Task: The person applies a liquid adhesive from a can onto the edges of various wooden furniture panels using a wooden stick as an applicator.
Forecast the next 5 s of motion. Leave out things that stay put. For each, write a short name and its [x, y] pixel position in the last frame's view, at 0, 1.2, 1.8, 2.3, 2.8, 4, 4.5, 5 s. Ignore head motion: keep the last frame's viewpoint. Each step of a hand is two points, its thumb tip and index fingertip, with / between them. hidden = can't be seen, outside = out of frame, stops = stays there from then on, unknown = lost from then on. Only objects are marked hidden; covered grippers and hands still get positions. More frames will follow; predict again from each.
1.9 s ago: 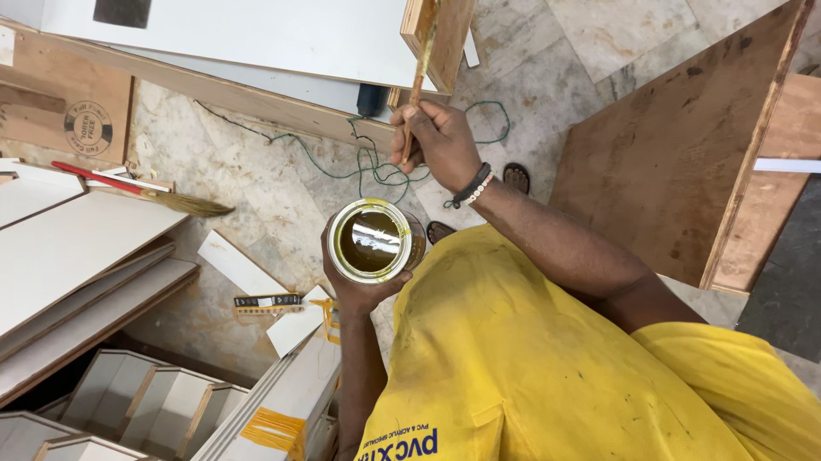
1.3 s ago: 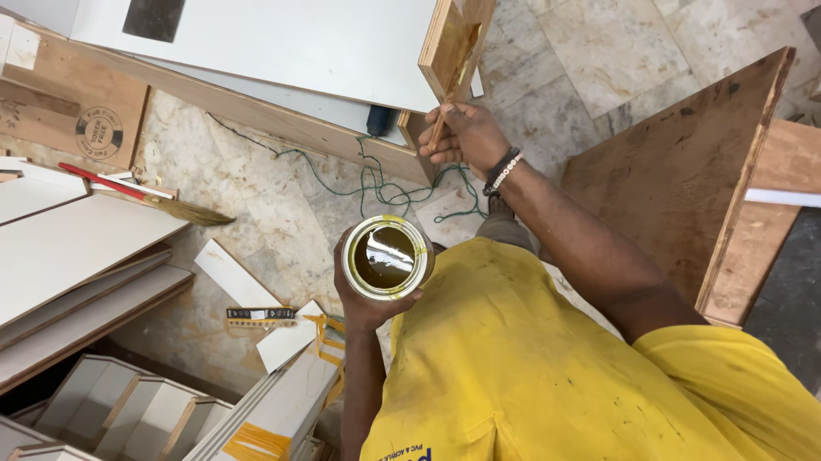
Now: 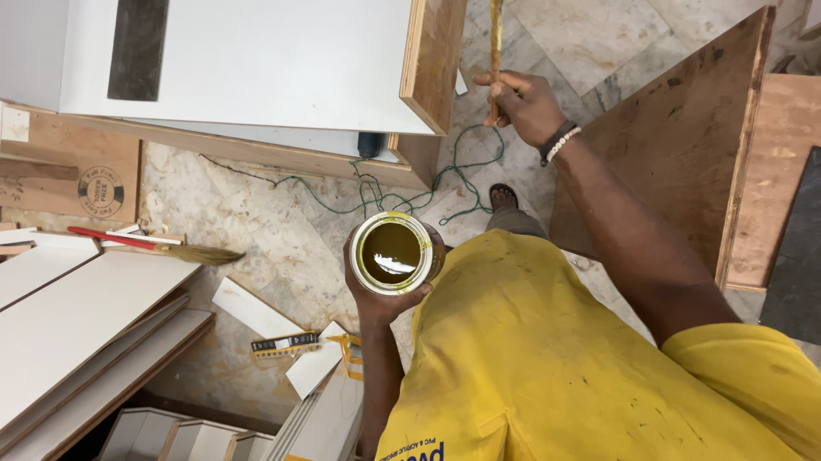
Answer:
open metal can of adhesive: [393, 252] [495, 143] [494, 109] [513, 80] [524, 59] [512, 36] [508, 39] [500, 38]
wooden applicator stick: [495, 58] outside outside outside outside outside outside outside
left hand: [429, 287]/[372, 224] [548, 166]/[447, 121] [549, 133]/[450, 93] [579, 69]/[460, 89] [592, 49]/[469, 71] [582, 14]/[465, 54] [578, 15]/[462, 57] [567, 13]/[455, 59]
right hand: [491, 85]/[477, 81] outside outside outside outside outside outside outside

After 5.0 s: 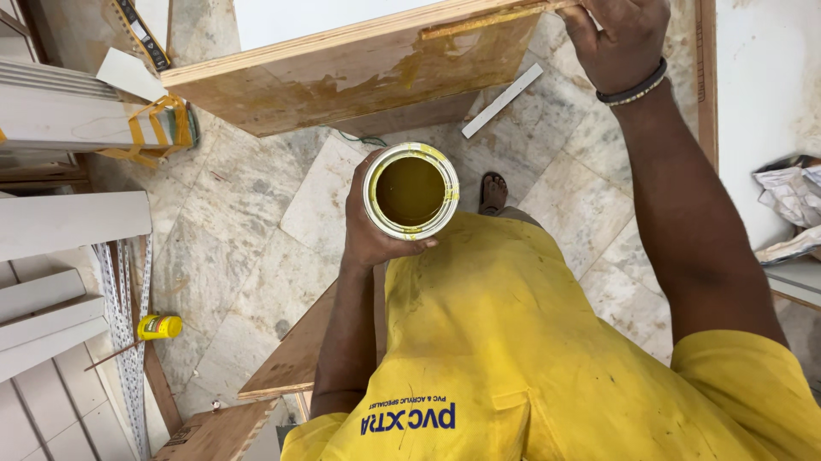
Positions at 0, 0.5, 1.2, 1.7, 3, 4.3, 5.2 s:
open metal can of adhesive: [410, 191] [413, 193] [408, 194] [412, 193] [414, 193] [401, 200] [403, 207]
wooden applicator stick: [494, 19] [517, 31] [551, 4] [543, 23] [535, 4] [480, 48] [507, 45]
left hand: [435, 244]/[388, 150] [437, 247]/[391, 153] [432, 247]/[387, 154] [435, 247]/[389, 152] [436, 248]/[395, 153] [427, 251]/[380, 159] [428, 259]/[383, 167]
right hand: [575, 10]/outside [586, 19]/[589, 11] [618, 12]/[618, 11] [601, 36]/[594, 35] [597, 24]/[600, 28] [527, 53]/[534, 50] [540, 50]/[547, 47]

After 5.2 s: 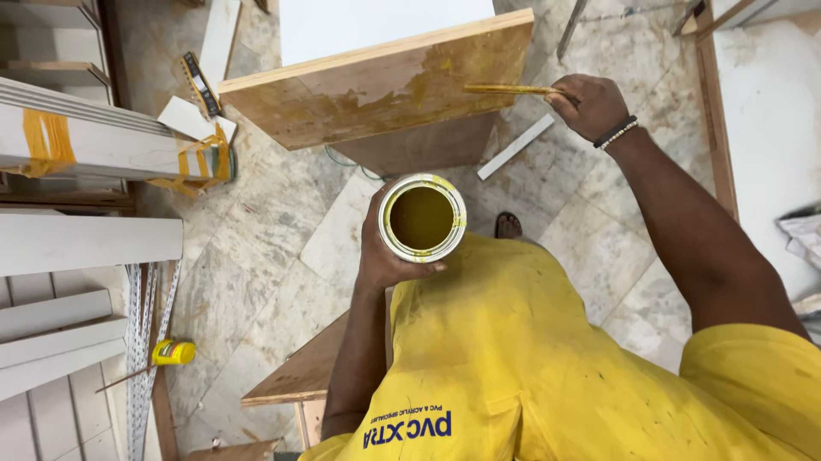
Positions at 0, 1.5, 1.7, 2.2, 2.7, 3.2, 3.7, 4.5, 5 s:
open metal can of adhesive: [422, 218] [420, 229] [415, 229] [411, 233] [428, 236] [428, 238] [429, 210] [441, 243] [444, 241]
wooden applicator stick: [520, 90] [457, 217] [440, 225] [478, 214] [492, 247] [486, 273] [454, 221] [534, 152] [546, 146]
left hand: [444, 267]/[406, 181] [432, 276]/[395, 188] [427, 276]/[392, 185] [423, 288]/[392, 184] [430, 294]/[416, 185] [412, 295]/[439, 190] [418, 264]/[431, 155] [420, 297]/[463, 192] [424, 295]/[465, 194]
right hand: [549, 94]/[555, 92] [504, 216]/[485, 189] [485, 228]/[472, 202] [542, 219]/[527, 209] [540, 268]/[526, 270] [541, 284]/[522, 279] [473, 274]/[471, 279] [514, 192]/[530, 176] [516, 179]/[523, 175]

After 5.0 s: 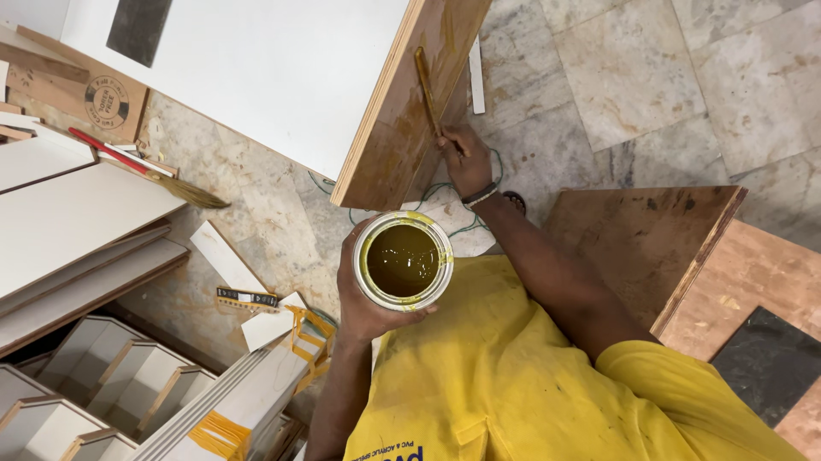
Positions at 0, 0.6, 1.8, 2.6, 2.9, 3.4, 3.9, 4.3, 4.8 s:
open metal can of adhesive: [403, 261] [399, 261] [365, 281] [367, 265] [389, 266] [381, 246] [388, 234] stops
wooden applicator stick: [428, 97] [425, 105] [474, 147] [548, 116] [528, 120] [535, 110] [544, 91] [531, 97] [530, 95]
left hand: [436, 310]/[377, 218] [432, 310]/[373, 220] [395, 330]/[339, 239] [395, 307]/[343, 230] [417, 310]/[361, 235] [406, 290]/[355, 214] [410, 279]/[366, 202] stops
right hand: [443, 140]/[444, 130] [445, 129]/[441, 133] [472, 203]/[466, 197] [527, 163]/[536, 152] [516, 173]/[523, 159] [519, 167]/[526, 154] [528, 139]/[535, 126] [521, 153]/[526, 143] [514, 150]/[519, 140]

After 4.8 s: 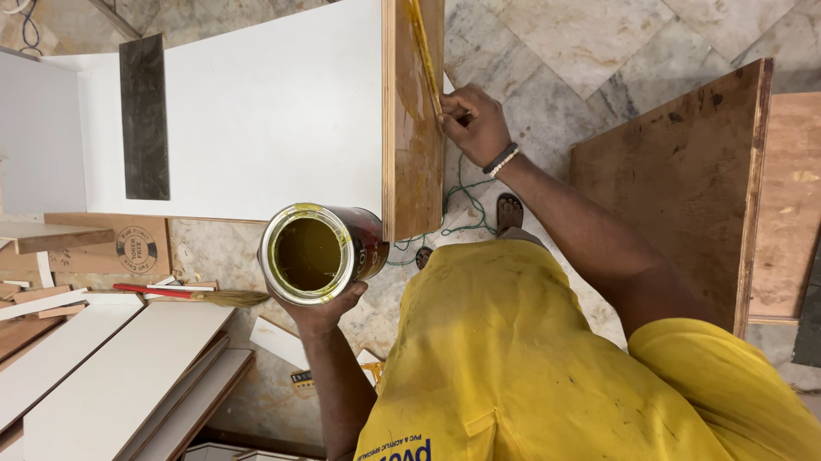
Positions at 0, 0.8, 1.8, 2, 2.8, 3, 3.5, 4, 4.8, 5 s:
open metal can of adhesive: [321, 251] [327, 244] [332, 248] [330, 247] [332, 253] [329, 250] [328, 256] [403, 313] [435, 311] [433, 311]
wooden applicator stick: [427, 59] [417, 155] [433, 109] [429, 117] [429, 124] [425, 153] [429, 186] [473, 105] [459, 162] [455, 176]
left hand: [361, 286]/[289, 232] [366, 279]/[298, 225] [367, 280]/[304, 229] [365, 280]/[302, 229] [365, 288]/[302, 235] [362, 287]/[305, 229] [355, 295]/[302, 232] [436, 346]/[376, 294] [470, 343]/[407, 292] [469, 345]/[404, 292]
right hand: [443, 118]/[442, 106] [451, 188]/[451, 179] [454, 159]/[454, 151] [457, 155]/[458, 151] [455, 165]/[452, 158] [451, 190]/[448, 181] [459, 224]/[458, 213] [487, 138]/[487, 127] [467, 109]/[468, 105] [473, 133]/[468, 119]

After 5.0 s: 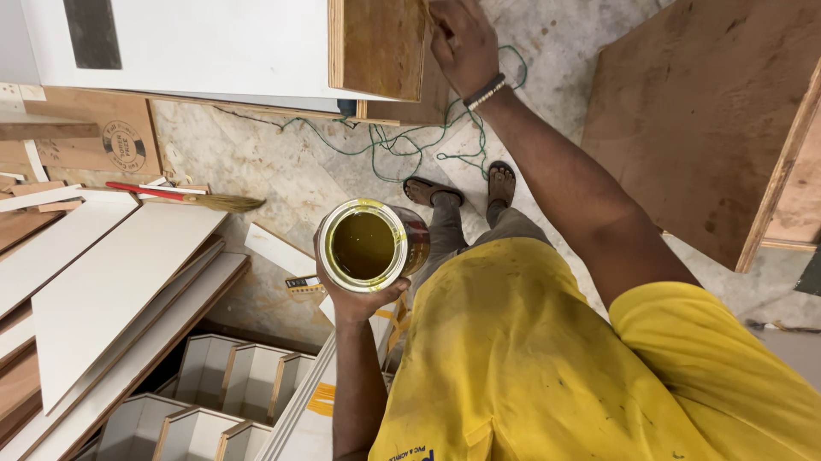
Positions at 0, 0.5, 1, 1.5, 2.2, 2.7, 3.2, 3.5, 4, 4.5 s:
open metal can of adhesive: [372, 245] [363, 247] [357, 249] [349, 249] [350, 250] [345, 247] [354, 244] stops
wooden applicator stick: [416, 87] [403, 132] [403, 104] [382, 70] [427, 25] [438, 60] [414, 91] [423, 18] [422, 72] [414, 101]
left hand: [406, 282]/[344, 223] [395, 285]/[336, 224] [389, 280]/[332, 228] [380, 280]/[325, 233] [380, 280]/[332, 230] [373, 278]/[331, 223] [386, 278]/[325, 227] [381, 278]/[319, 225] [380, 279]/[324, 228] [386, 280]/[331, 228]
right hand: [441, 31]/[436, 11] [435, 153]/[433, 145] [421, 163]/[420, 148] [395, 148]/[397, 138] [445, 83]/[446, 71] [452, 105]/[454, 100] [437, 119]/[438, 109] [432, 81]/[437, 65] [430, 113]/[435, 98] [436, 129]/[436, 116]

